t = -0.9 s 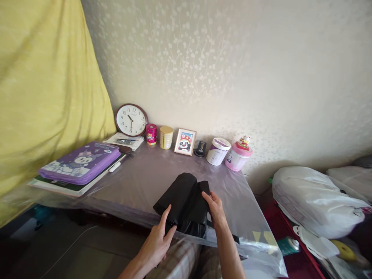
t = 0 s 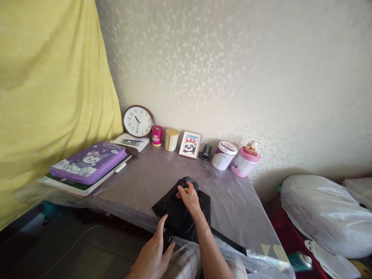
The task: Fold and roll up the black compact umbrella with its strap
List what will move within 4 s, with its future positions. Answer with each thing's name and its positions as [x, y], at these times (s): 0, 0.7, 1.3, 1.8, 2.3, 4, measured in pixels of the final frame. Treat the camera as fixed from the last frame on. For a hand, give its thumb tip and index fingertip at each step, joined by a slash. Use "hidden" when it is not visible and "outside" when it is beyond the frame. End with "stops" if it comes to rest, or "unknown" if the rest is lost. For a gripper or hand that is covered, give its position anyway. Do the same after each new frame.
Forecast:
black compact umbrella: [181, 210] [180, 205] [182, 202] [181, 205] [182, 206] [179, 207]
right hand: [180, 186]/[185, 181] [182, 199]/[178, 195] [164, 207]/[159, 209] [203, 189]/[202, 185] [211, 202]/[210, 199] [193, 184]/[190, 183]

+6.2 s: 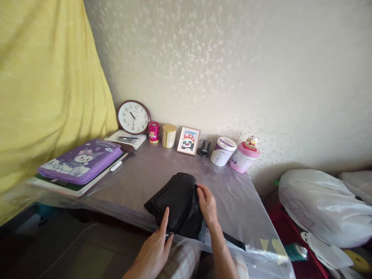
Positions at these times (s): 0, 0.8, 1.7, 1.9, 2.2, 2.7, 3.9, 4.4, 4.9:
left hand: [170, 234]/[167, 209] [170, 231]/[165, 209] [170, 232]/[166, 209] [170, 232]/[166, 209] [170, 233]/[166, 210] [170, 233]/[167, 209] [166, 243]/[163, 214] [166, 238]/[161, 208] [165, 234]/[164, 209]
right hand: [199, 191]/[196, 187] [190, 215]/[187, 205] [206, 203]/[205, 202] [203, 202]/[205, 204] [203, 202]/[204, 205] [205, 195]/[205, 197] [184, 178]/[188, 177] [177, 182]/[179, 176] [171, 207]/[166, 205]

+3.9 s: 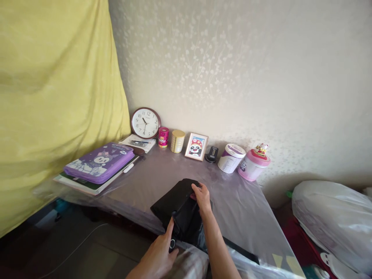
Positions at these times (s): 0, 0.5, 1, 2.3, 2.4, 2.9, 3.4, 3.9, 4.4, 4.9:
left hand: [174, 249]/[171, 218] [175, 243]/[170, 212] [174, 238]/[173, 213] [174, 236]/[170, 213] [174, 235]/[171, 213] [174, 237]/[170, 214] [175, 236]/[171, 213] [176, 234]/[170, 213] [174, 238]/[172, 213] [175, 241]/[174, 215]
right hand: [192, 184]/[196, 182] [186, 187]/[187, 182] [180, 211]/[175, 209] [203, 210]/[200, 201] [199, 216]/[196, 206] [214, 222]/[210, 218] [210, 210]/[207, 211] [209, 203]/[207, 210] [213, 200]/[209, 201] [198, 189]/[199, 187]

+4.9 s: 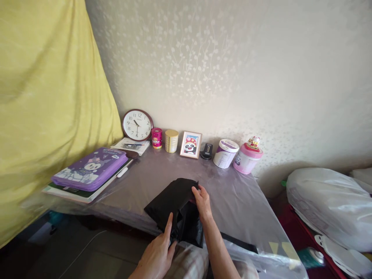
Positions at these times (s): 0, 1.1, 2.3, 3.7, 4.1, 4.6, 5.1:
right hand: [193, 187]/[195, 184] [181, 199]/[177, 198] [204, 205]/[199, 201] [205, 208]/[204, 207] [189, 223]/[184, 222] [203, 207]/[205, 211] [204, 205]/[203, 207]

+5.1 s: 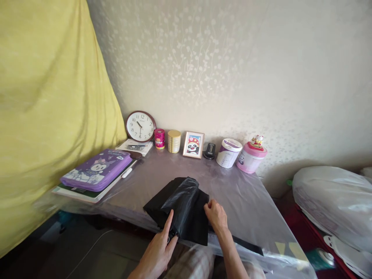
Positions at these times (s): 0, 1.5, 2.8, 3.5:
right hand: [208, 204]/[207, 207] [187, 192]/[192, 183] [200, 186]/[197, 180] [192, 229]/[185, 228]

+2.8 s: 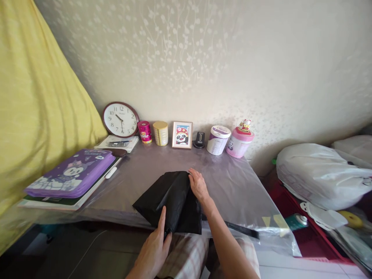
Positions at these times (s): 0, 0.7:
right hand: [191, 176]/[188, 171] [185, 219]/[179, 219]

